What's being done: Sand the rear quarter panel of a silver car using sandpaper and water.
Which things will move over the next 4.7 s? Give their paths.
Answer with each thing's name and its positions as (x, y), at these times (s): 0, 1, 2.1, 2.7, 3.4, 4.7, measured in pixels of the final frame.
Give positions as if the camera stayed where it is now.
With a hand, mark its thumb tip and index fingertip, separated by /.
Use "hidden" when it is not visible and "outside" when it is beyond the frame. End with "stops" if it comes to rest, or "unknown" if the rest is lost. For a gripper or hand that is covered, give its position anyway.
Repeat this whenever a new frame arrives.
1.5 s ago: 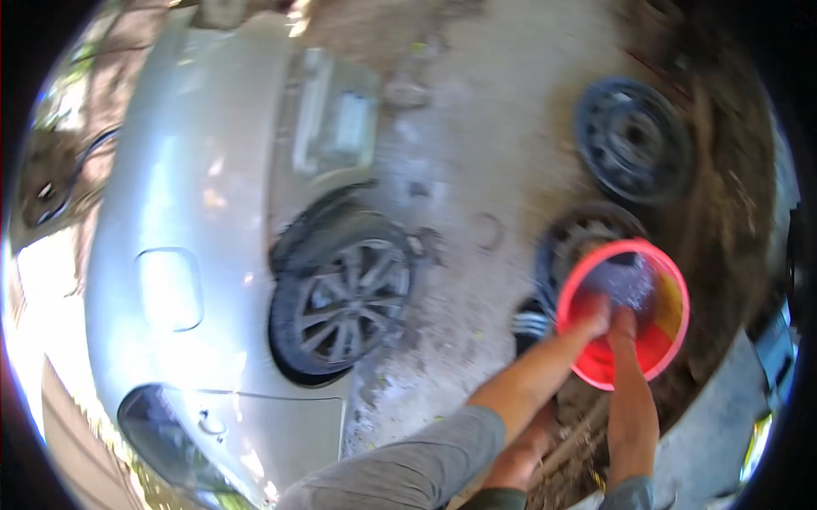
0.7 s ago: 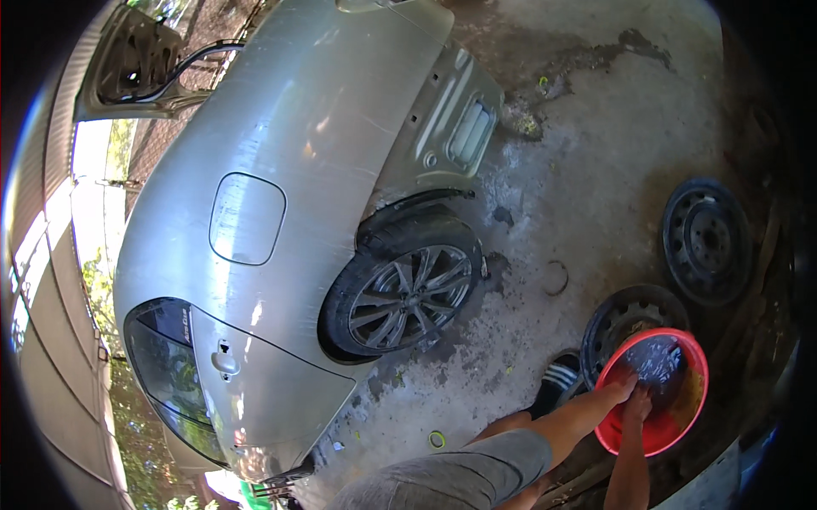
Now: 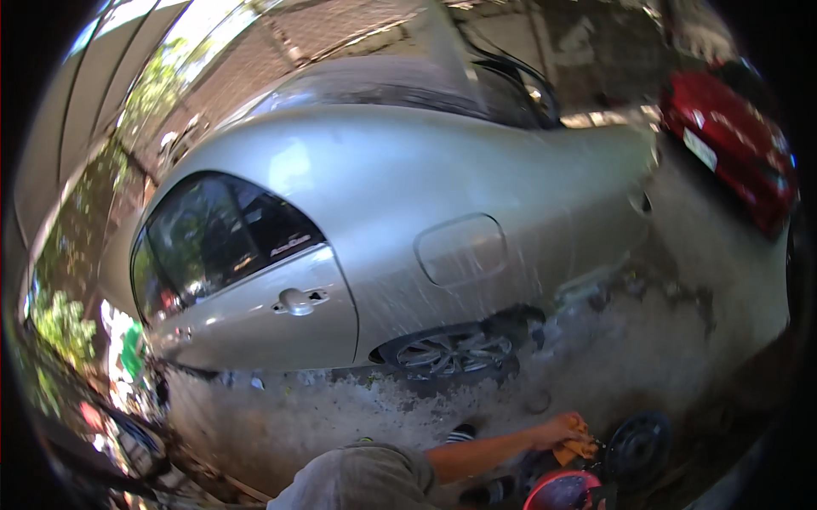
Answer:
orange cloth: (573, 441) (245, 133) (213, 147) (208, 150) (203, 153) (201, 216)
dark sandpaper with yellow backing pad: hidden (527, 237) (405, 206) (323, 203) (238, 158) (225, 161)
left hand: (584, 438)/(583, 428) (249, 123)/(239, 125) (215, 133)/(203, 133) (207, 140)/(198, 142) (205, 143)/(195, 147) (205, 211)/(193, 209)
right hand: (602, 498)/(605, 492) (527, 247)/(531, 242) (402, 226)/(409, 195) (324, 234)/(308, 206) (249, 181)/(230, 164) (236, 178)/(220, 167)

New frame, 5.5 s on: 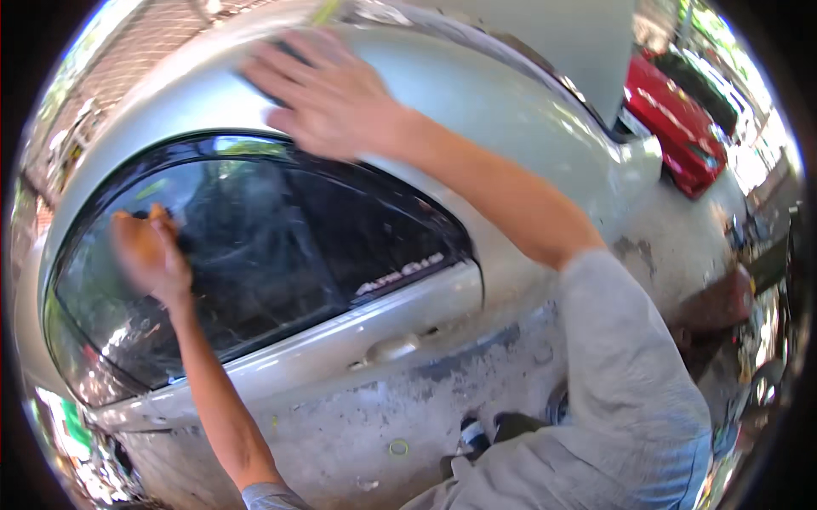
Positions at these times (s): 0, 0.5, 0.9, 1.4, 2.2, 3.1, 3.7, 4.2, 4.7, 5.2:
orange cloth: (144, 232) (120, 244) (291, 112) (499, 76) (574, 119) (553, 126) (547, 121) (547, 117) (549, 115) (512, 94)
dark sandpaper with yellow backing pad: (283, 66) (464, 153) (465, 181) (519, 108) (567, 154) (590, 155) (574, 143) (612, 175) (536, 212) (594, 161)
left hand: (152, 219)/(127, 217) (134, 224)/(106, 228) (294, 112)/(285, 92) (502, 84)/(507, 67) (574, 126)/(576, 120) (558, 131)/(561, 120) (552, 125)/(554, 110) (552, 121)/(552, 108) (554, 116)/(561, 107) (513, 101)/(530, 85)
right hand: (295, 124)/(279, 71) (440, 203)/(452, 154) (447, 198)/(465, 151) (534, 119)/(536, 103) (563, 153)/(564, 138) (590, 164)/(586, 152) (571, 163)/(575, 148) (576, 177)/(597, 178) (532, 206)/(558, 197) (548, 172)/(574, 161)

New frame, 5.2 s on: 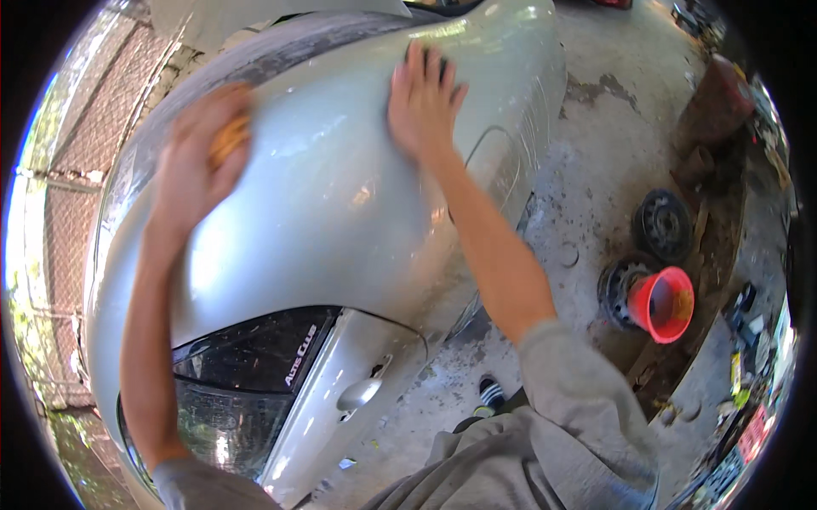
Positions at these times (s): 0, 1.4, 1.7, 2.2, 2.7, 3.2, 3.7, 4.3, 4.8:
orange cloth: (231, 134) (157, 213) (157, 245) (169, 280) (147, 276) (146, 268) (138, 257) stops
dark sandpaper with yellow backing pad: (428, 64) (416, 272) (374, 276) (294, 239) (400, 267) (251, 253) (367, 277) (365, 192) (335, 229)
left hand: (238, 138)/(242, 98) (176, 222)/(151, 184) (181, 212)/(157, 202) (170, 261)/(126, 239) (165, 262)/(107, 253) (157, 257)/(108, 249) (139, 246)/(107, 246) (149, 241)/(114, 235) (150, 243)/(117, 241)
right hand: (377, 130)/(403, 85) (391, 291)/(371, 258) (370, 303)/(337, 283) (336, 292)/(305, 266) (401, 294)/(369, 279) (319, 286)/(274, 279) (360, 286)/(322, 270) (358, 221)/(355, 170) (329, 267)/(302, 231)

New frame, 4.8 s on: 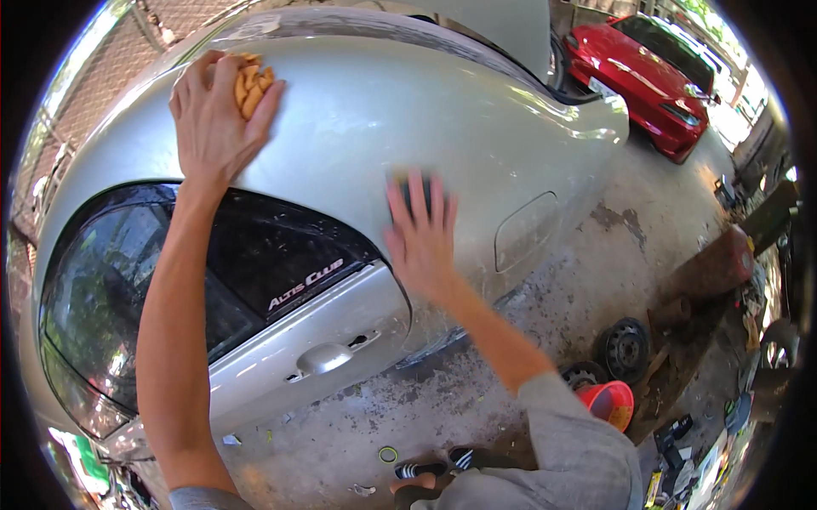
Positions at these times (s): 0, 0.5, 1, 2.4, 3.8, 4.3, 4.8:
orange cloth: (251, 85) (207, 87) (178, 102) (162, 108) hidden hidden hidden
dark sandpaper with yellow backing pad: (415, 194) (420, 217) (373, 185) (417, 219) (456, 294) (348, 159) (428, 263)
left hand: (273, 81)/(245, 54) (243, 77)/(224, 55) (196, 83)/(176, 70) (172, 107)/(157, 83) unknown
right hand: (385, 222)/(390, 177) (402, 247)/(381, 218) (357, 215)/(322, 189) (414, 206)/(439, 165) (429, 310)/(424, 277) (356, 237)/(344, 189) (408, 273)/(398, 238)

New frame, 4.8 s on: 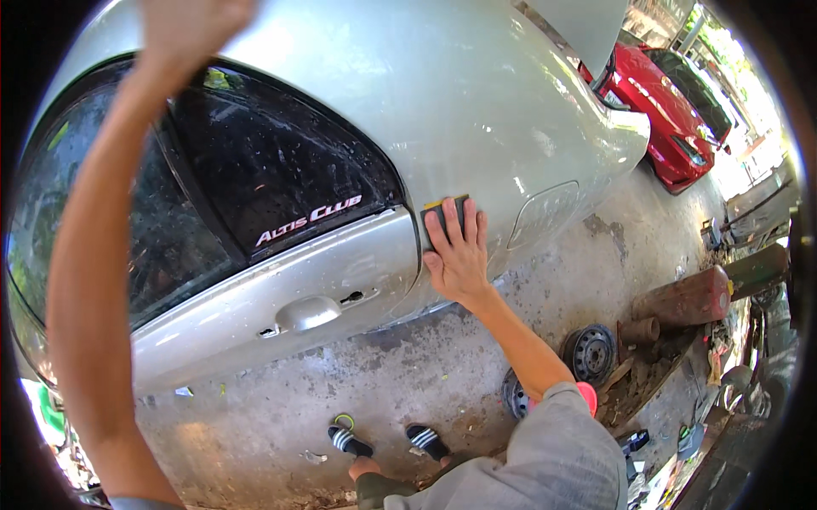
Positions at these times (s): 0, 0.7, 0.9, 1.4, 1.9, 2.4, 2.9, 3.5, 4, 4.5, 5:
red plastic bucket: (586, 399) (586, 399) (586, 399) (586, 399) (586, 399) (586, 399) (586, 399) (586, 399) (602, 375) (484, 388) (359, 410)
orange cloth: hidden hidden outside outside outside (577, 173) (544, 408) (553, 417) (564, 438) (507, 398) (406, 377)
dark sandpaper with yellow backing pad: (447, 221) (395, 123) (436, 185) (564, 93) (473, 141) (596, 328) (535, 416) (550, 419) (564, 422) (491, 389) (389, 375)
left hand: outside outside outside outside outside (569, 173)/(581, 148) (542, 408)/(546, 403) (562, 421)/(558, 407) (534, 400)/(531, 392) (445, 404)/(429, 401) (379, 419)/(366, 424)
right hand: (421, 228)/(420, 187) (376, 172)/(367, 120) (400, 184)/(394, 138) (480, 110)/(513, 83) (467, 147)/(498, 118) (599, 334)/(590, 327) (535, 415)/(532, 419) (559, 421)/(551, 414) (564, 428)/(561, 430) (499, 393)/(501, 391) (395, 380)/(401, 378)

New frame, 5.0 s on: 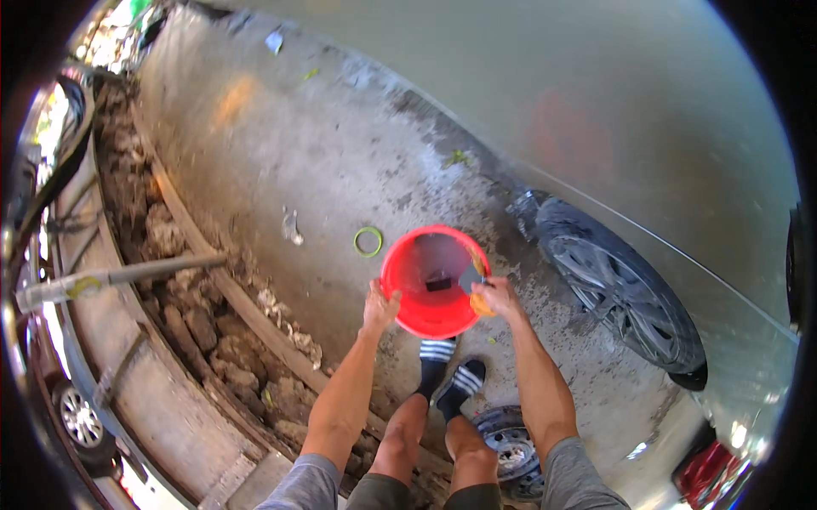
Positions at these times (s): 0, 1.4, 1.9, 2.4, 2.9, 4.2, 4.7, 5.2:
dark sandpaper with yellow backing pad: (472, 277) hidden hidden hidden (432, 267) hidden hidden hidden
green tape roll: (368, 241) (340, 261) (197, 441) (201, 421) stops
left hand: (399, 291)/(380, 276) (347, 301)/(343, 297) (210, 452)/(206, 449) (426, 293)/(424, 295) (420, 268)/(424, 266) unknown
right hand: (471, 290)/(476, 295) (464, 291)/(466, 288) (456, 286)/(458, 277) (438, 291)/(444, 290) (456, 280)/(451, 281) unknown

